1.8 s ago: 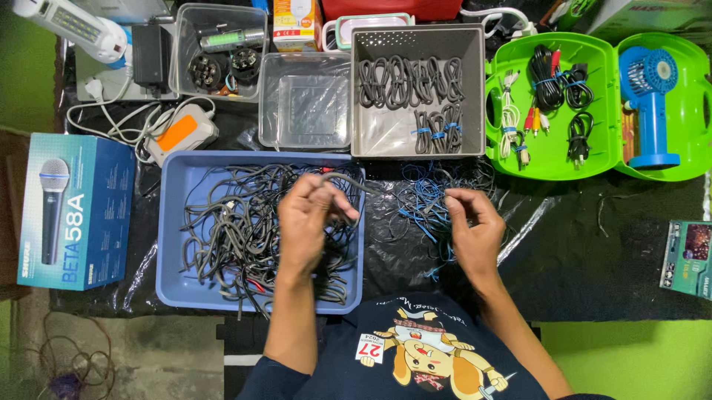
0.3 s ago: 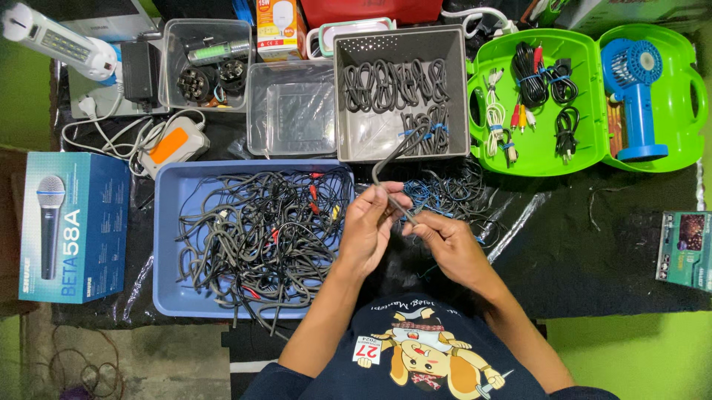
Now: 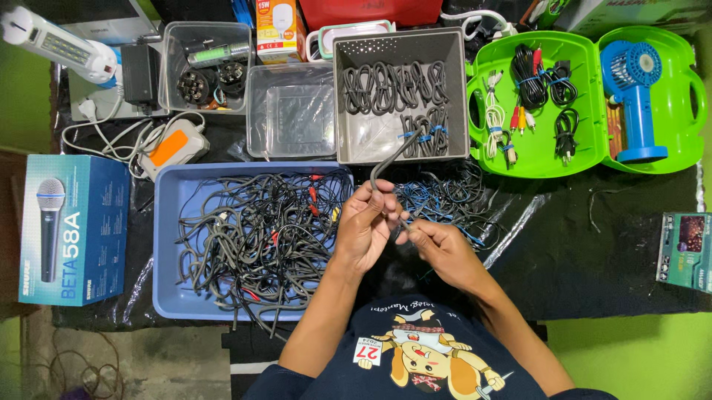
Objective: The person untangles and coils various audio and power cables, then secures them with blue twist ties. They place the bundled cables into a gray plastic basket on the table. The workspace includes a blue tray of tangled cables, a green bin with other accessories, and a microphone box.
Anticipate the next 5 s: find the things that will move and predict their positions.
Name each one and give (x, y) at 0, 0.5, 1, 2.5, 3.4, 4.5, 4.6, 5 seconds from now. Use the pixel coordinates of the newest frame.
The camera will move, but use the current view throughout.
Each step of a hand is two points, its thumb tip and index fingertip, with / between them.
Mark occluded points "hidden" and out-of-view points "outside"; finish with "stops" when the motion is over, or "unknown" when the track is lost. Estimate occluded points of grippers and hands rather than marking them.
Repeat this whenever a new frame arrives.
gray cable: (376, 184) (358, 187) (372, 190) (411, 180) (383, 188) (375, 181) (378, 182) (387, 188)
left hand: (377, 192)/(389, 188) (359, 182)/(362, 176) (357, 180)/(362, 175) (384, 208)/(390, 201) (371, 182)/(370, 171) (388, 182)/(400, 187) (403, 201)/(406, 188) (392, 187)/(398, 178)
right hand: (410, 234)/(401, 245) (402, 232)/(391, 240) (424, 213)/(421, 238) (441, 189)/(433, 164) (438, 216)/(426, 215) (410, 225)/(400, 236) (412, 222)/(400, 231) (424, 235)/(418, 217)

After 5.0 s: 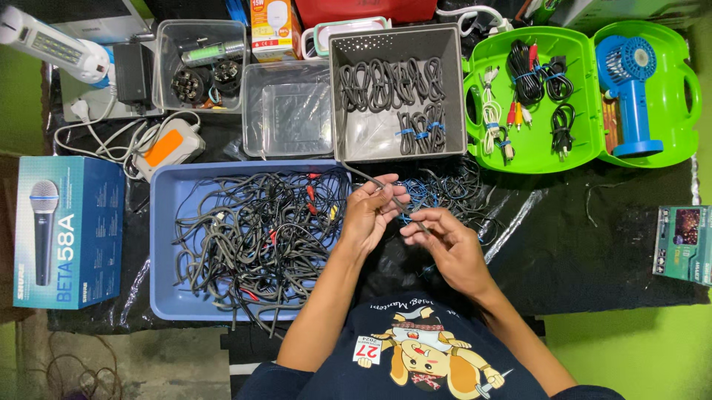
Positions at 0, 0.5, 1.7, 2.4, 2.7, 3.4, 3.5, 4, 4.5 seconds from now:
gray cable: (384, 189) (393, 191) (407, 204) (395, 185) (422, 198) (402, 185) (400, 185) (391, 189) (382, 195)
left hand: (388, 187)/(394, 178) (405, 192)/(413, 185) (400, 179)/(422, 177) (397, 190)/(399, 207) (415, 214)/(412, 222) (393, 186)/(405, 200) (391, 184)/(402, 194) (384, 176)/(402, 177) (378, 171)/(389, 176)
right hand: (421, 235)/(415, 217) (431, 205)/(428, 195) (426, 205)/(428, 195) (434, 199)/(432, 187) (435, 197)/(425, 170) (426, 193)/(422, 171) (420, 197)/(415, 172) (404, 208)/(401, 181) (402, 215)/(398, 198)

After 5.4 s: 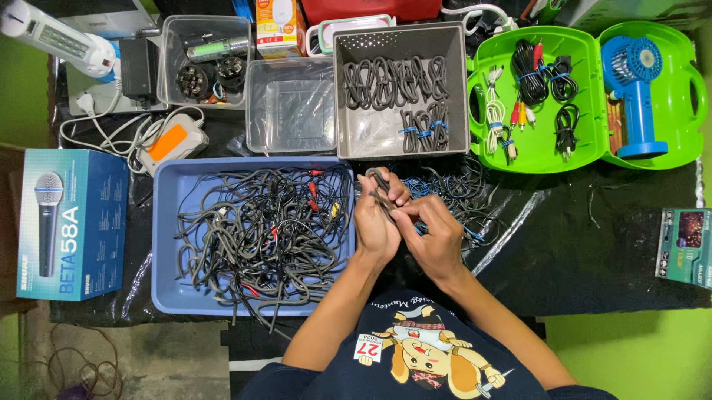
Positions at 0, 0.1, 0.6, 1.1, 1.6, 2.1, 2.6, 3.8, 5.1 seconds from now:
gray cable: (382, 193) (384, 193) (391, 200) (397, 208) (397, 209) (362, 196) (356, 196) (376, 187) (399, 192)
thin dark twist tie: hidden hidden hidden hidden hidden hidden hidden (425, 172) (399, 199)
left hand: (357, 174)/(385, 180) (359, 179)/(389, 182) (379, 181)/(394, 192) (390, 191)/(403, 202) (386, 209)/(416, 209) (357, 192)/(371, 204) (353, 191)/(365, 204) (374, 183)/(382, 199) (392, 199)/(408, 198)
right hand: (395, 213)/(405, 209) (398, 208)/(408, 209) (399, 215)/(414, 201) (392, 228)/(396, 228) (394, 223)/(387, 232) (412, 216)/(406, 210) (424, 202)/(422, 193) (440, 178)/(434, 165) (406, 200)/(399, 199)

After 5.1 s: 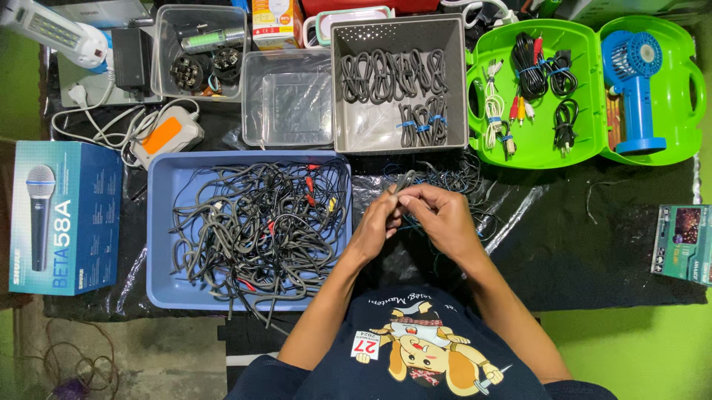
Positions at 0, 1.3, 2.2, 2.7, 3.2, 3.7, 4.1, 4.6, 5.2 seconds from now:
gray cable: (398, 191) (408, 197) (408, 210) (402, 198) (403, 201) (419, 220) (404, 207) (400, 198) (397, 211)
thin dark twist tie: (398, 198) (412, 202) (406, 201) (402, 202) (406, 202) (419, 207) (403, 195) (398, 202) (400, 204)
left hand: (392, 198)/(408, 197) (392, 187)/(400, 188) (401, 197)/(409, 198) (393, 194)/(401, 192) (389, 188)/(398, 187) (412, 209)/(415, 211) (396, 196)/(394, 193) (391, 190)/(394, 192) (388, 196)/(391, 199)
right hand: (406, 200)/(398, 198) (427, 203)/(425, 205) (412, 199)/(415, 195) (414, 210)/(409, 199) (421, 207)/(417, 201) (426, 201)/(425, 199) (408, 195)/(409, 185) (409, 209)/(406, 198) (413, 206)/(405, 203)

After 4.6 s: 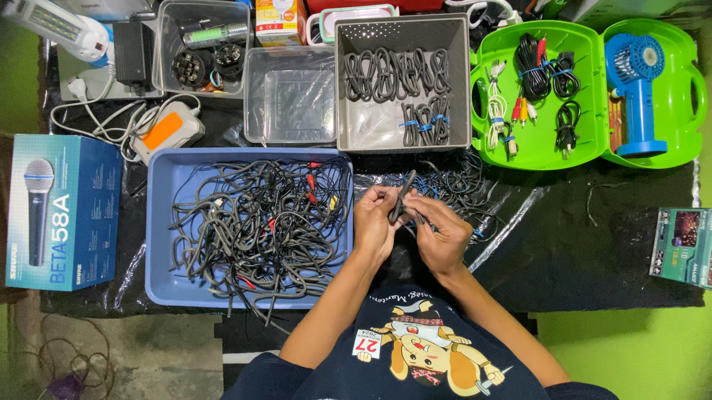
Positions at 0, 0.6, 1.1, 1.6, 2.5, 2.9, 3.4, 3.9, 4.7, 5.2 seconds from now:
gray cable: (402, 198) (398, 210) (410, 224) (415, 227) (414, 224) (413, 224) (405, 222) (410, 214) (406, 209) (406, 206)
thin dark twist tie: (400, 201) (402, 203) (411, 207) (410, 208) (411, 211) (409, 212) (406, 210) stops
left hand: (393, 190)/(396, 192) (391, 196)/(393, 198) (408, 206)/(400, 203) (413, 214)/(413, 211) (408, 216)/(406, 212) (406, 217)/(403, 216) (407, 218)/(401, 212) (401, 202)/(401, 202) (396, 206)/(394, 201) (404, 202)/(406, 199)

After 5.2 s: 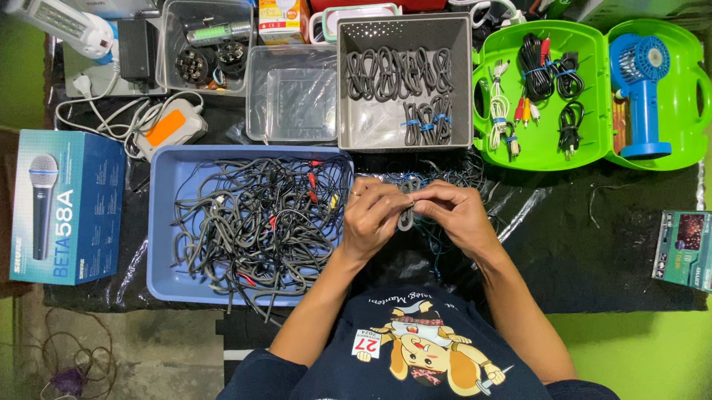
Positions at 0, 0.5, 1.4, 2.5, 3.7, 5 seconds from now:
gray cable: (407, 203) (406, 202) (415, 194) (395, 127) (347, 79) (341, 72)
thin dark twist tie: (409, 203) (407, 202) (419, 193) (395, 127) (347, 77) (341, 72)
left hand: (405, 199)/(407, 196) (384, 202)/(395, 203) (416, 202)/(411, 191) (363, 178)/(368, 178) (381, 199)/(385, 199) (347, 205)/(365, 195)
right hand: (416, 207)/(409, 200) (418, 198)/(420, 198) (428, 182)/(430, 185) (402, 127)/(401, 128) (347, 69)/(368, 86) (361, 187)/(356, 199)

